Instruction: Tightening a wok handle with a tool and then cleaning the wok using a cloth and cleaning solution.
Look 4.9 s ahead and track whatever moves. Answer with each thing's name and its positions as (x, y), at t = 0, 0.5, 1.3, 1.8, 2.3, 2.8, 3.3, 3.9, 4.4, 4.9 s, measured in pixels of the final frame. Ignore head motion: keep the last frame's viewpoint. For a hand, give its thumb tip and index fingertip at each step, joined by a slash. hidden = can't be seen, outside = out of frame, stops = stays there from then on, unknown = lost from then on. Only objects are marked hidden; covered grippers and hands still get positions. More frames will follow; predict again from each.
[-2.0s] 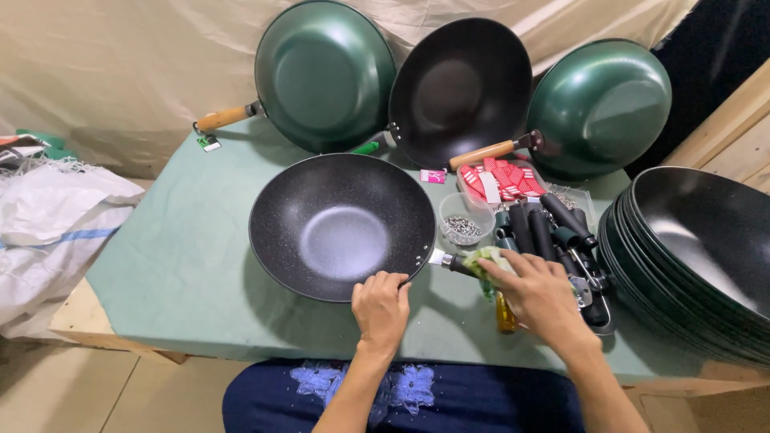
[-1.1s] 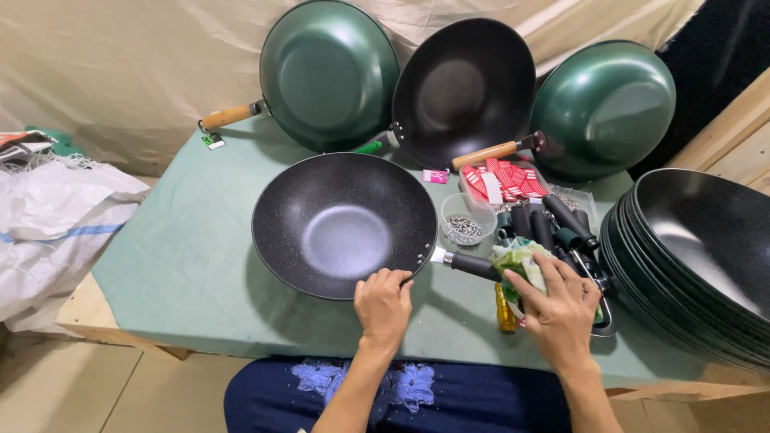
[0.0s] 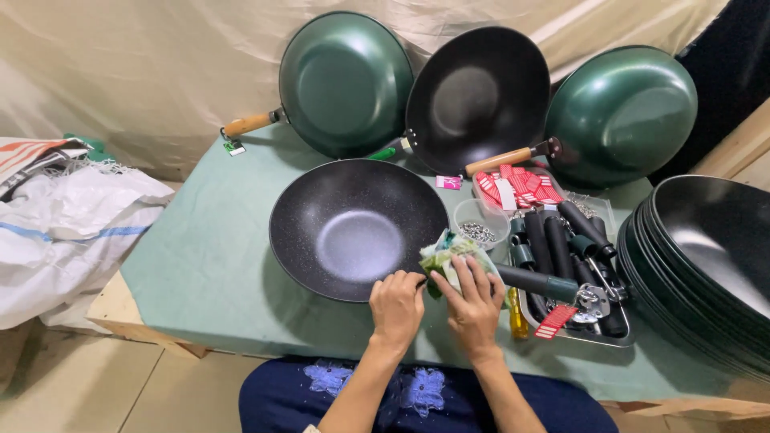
green wok with black handle and red tag: (359, 230) (393, 235) (389, 228) (400, 225) (417, 229) (418, 235) (427, 231) (421, 213) (394, 214) (397, 216)
green patterned cloth: (455, 257) (479, 260) (433, 148) (400, 106) (415, 105) (421, 127) (446, 140) (443, 195) (425, 136) (449, 153)
left hand: (420, 285)/(421, 281) (454, 264)/(453, 259) (403, 172)/(406, 167) (387, 137)/(397, 132) (407, 140)/(405, 132) (409, 164)/(414, 153) (420, 175)/(431, 158) (417, 178)/(433, 165) (375, 192)/(385, 173) (372, 198)/(376, 177)
right hand: (451, 288)/(433, 272) (465, 297)/(468, 281) (437, 179)/(436, 158) (416, 128)/(406, 103) (429, 127)/(423, 101) (442, 155)/(429, 129) (458, 167)/(449, 147) (432, 237)/(432, 211) (419, 171)/(420, 142) (450, 149)/(443, 151)

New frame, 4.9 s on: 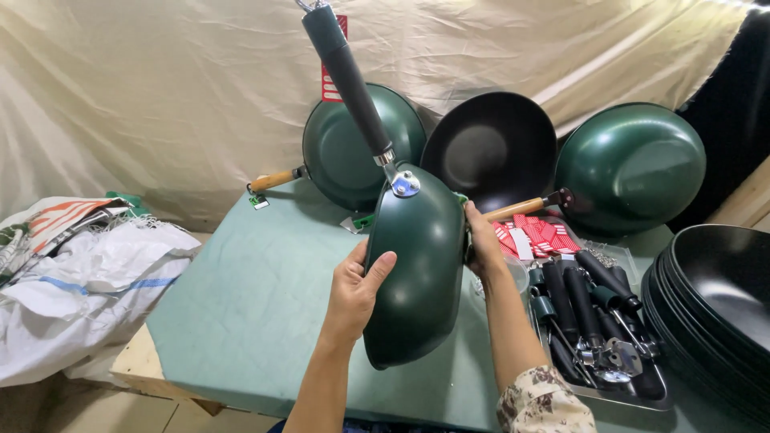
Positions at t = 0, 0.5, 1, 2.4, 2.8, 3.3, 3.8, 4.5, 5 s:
green patterned cloth: (462, 204) (441, 219) (455, 291) (432, 245) (444, 190) (439, 184) (432, 184) (439, 175) (470, 277)
left hand: (390, 252)/(394, 232) (391, 250)/(389, 227) (375, 237)/(375, 215) (392, 249)/(393, 229) (394, 251)/(399, 230) (397, 252)/(402, 232) (401, 255)/(406, 234) (395, 263)/(401, 238) (398, 257)/(404, 236)
right hand: (463, 201)/(456, 202) (452, 256)/(444, 228) (458, 302)/(438, 300) (429, 291)/(424, 262) (452, 217)/(444, 197) (450, 202)/(437, 188) (444, 206)/(434, 193) (453, 172)/(448, 176) (477, 285)/(470, 277)

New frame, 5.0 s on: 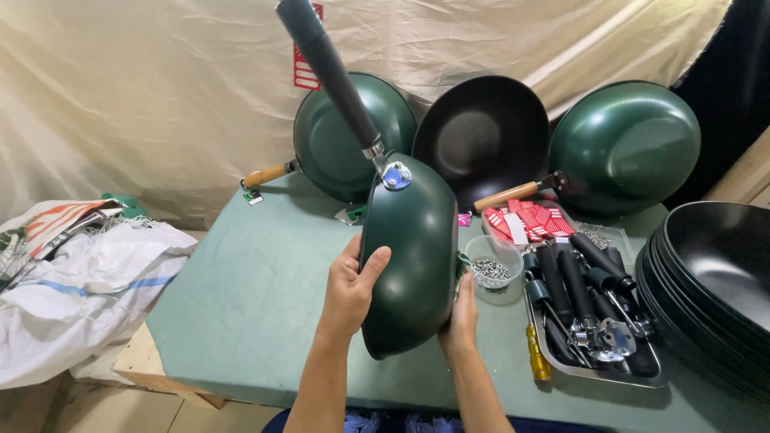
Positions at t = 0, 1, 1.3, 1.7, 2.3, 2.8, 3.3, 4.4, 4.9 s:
green wok with black handle and red tag: (409, 256) (414, 252) (422, 301) (428, 267) (439, 263) (435, 256) (427, 258) (418, 257) (421, 251)
green patterned cloth: (462, 265) (376, 236) (391, 244) (340, 233) (428, 241) (462, 243) (462, 182) (446, 173) (457, 248)
left hand: (383, 247)/(390, 227) (395, 237)/(399, 208) (422, 252)/(408, 219) (339, 222)/(338, 219) (430, 248)/(456, 268) (468, 268)/(452, 234) (486, 196)/(462, 168) (459, 176)/(434, 154) (478, 249)/(467, 225)
right hand: (469, 272)/(463, 265) (430, 256)/(424, 206) (429, 171)/(455, 132) (424, 154)/(437, 117) (428, 164)/(434, 126) (449, 166)/(457, 125) (454, 180)/(463, 140) (456, 218)/(454, 212) (457, 206)/(496, 152)

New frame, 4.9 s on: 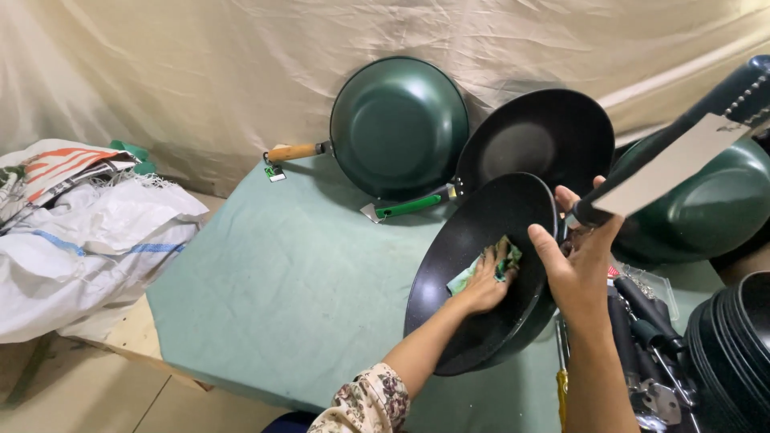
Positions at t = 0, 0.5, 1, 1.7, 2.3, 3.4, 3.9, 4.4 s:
green wok with black handle and red tag: (481, 274) (492, 282) (489, 282) (478, 272) (470, 269) (473, 270) (468, 266) (477, 268)
green patterned cloth: (491, 265) (442, 288) (455, 312) (476, 337) (499, 316) (448, 229) (489, 174) (504, 266)
left hand: (514, 271)/(505, 242) (473, 304)/(448, 272) (476, 326)/(466, 299) (491, 348)/(486, 324) (506, 324)/(499, 297) (464, 239)/(448, 212) (508, 180)/(522, 196) (512, 293)/(519, 258)
right hand: (532, 231)/(599, 182) (552, 263)/(606, 210) (563, 275)/(608, 220) (549, 278)/(597, 229) (536, 276)/(588, 230) (542, 292)/(555, 238) (535, 292)/(546, 237) (550, 290)/(598, 248)

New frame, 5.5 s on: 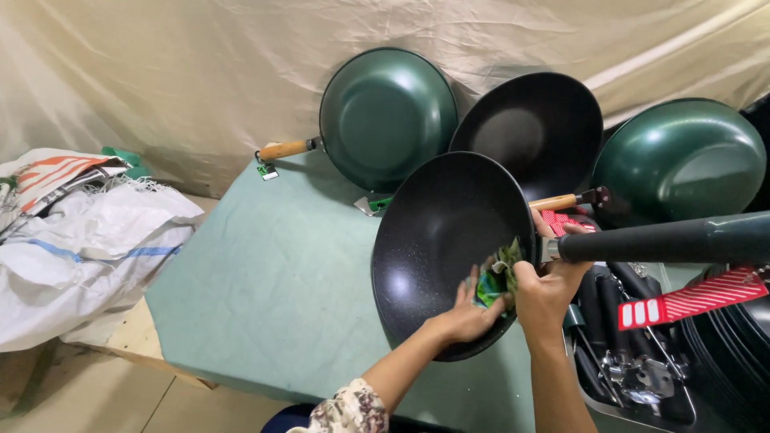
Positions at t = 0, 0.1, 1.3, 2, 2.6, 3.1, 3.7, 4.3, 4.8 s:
green patterned cloth: (498, 275) (493, 269) (524, 239) (470, 225) (442, 294) (455, 311) (421, 280) (499, 278) (579, 257)
left hand: (512, 294)/(509, 272) (502, 291)/(498, 261) (541, 265)/(540, 218) (479, 240)/(477, 229) (441, 313)/(440, 295) (457, 333)/(445, 325) (430, 303)/(415, 280) (507, 276)/(515, 285) (577, 285)/(563, 230)
right hand: (518, 270)/(566, 227) (526, 270)/(569, 229) (535, 284)/(553, 231) (523, 282)/(567, 245) (527, 281)/(565, 237) (516, 281)/(556, 239) (520, 284)/(547, 236) (527, 263)/(561, 233) (553, 264)/(576, 237)

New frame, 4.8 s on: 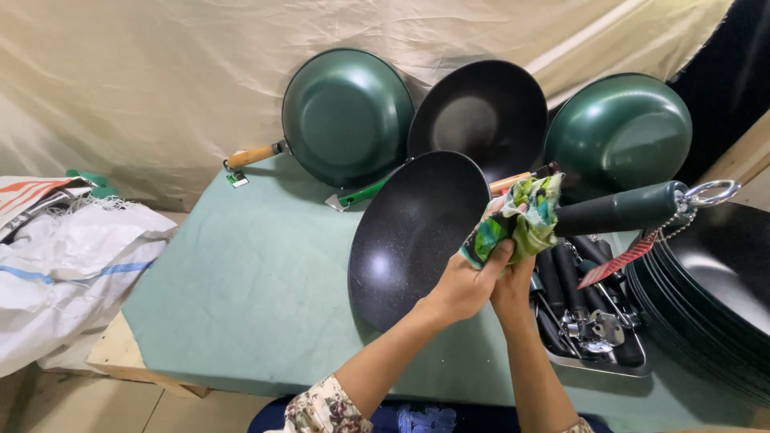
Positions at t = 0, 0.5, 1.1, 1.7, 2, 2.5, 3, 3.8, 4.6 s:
green wok with black handle and red tag: (419, 243) (416, 242) (415, 246) (411, 271) (400, 282) (373, 269) (364, 271) (383, 274) (323, 252)
green patterned cloth: (517, 219) (497, 202) (459, 151) (342, 224) (317, 253) (280, 301) (278, 322) (288, 254) (239, 282)
left hand: (516, 243)/(504, 197) (490, 218)/(474, 179) (454, 164)/(447, 148) (348, 222)/(335, 224) (320, 246)/(312, 245) (277, 299)/(267, 300) (274, 323)/(256, 320) (285, 252)/(277, 250) (233, 281)/(225, 287)
right hand: (503, 231)/(518, 204) (494, 233)/(517, 205) (492, 237)/(510, 222) (492, 217)/(507, 194) (468, 206)/(479, 180) (440, 295)/(446, 273) (414, 337)/(417, 336) (457, 280)/(458, 277) (383, 306)/(385, 299)

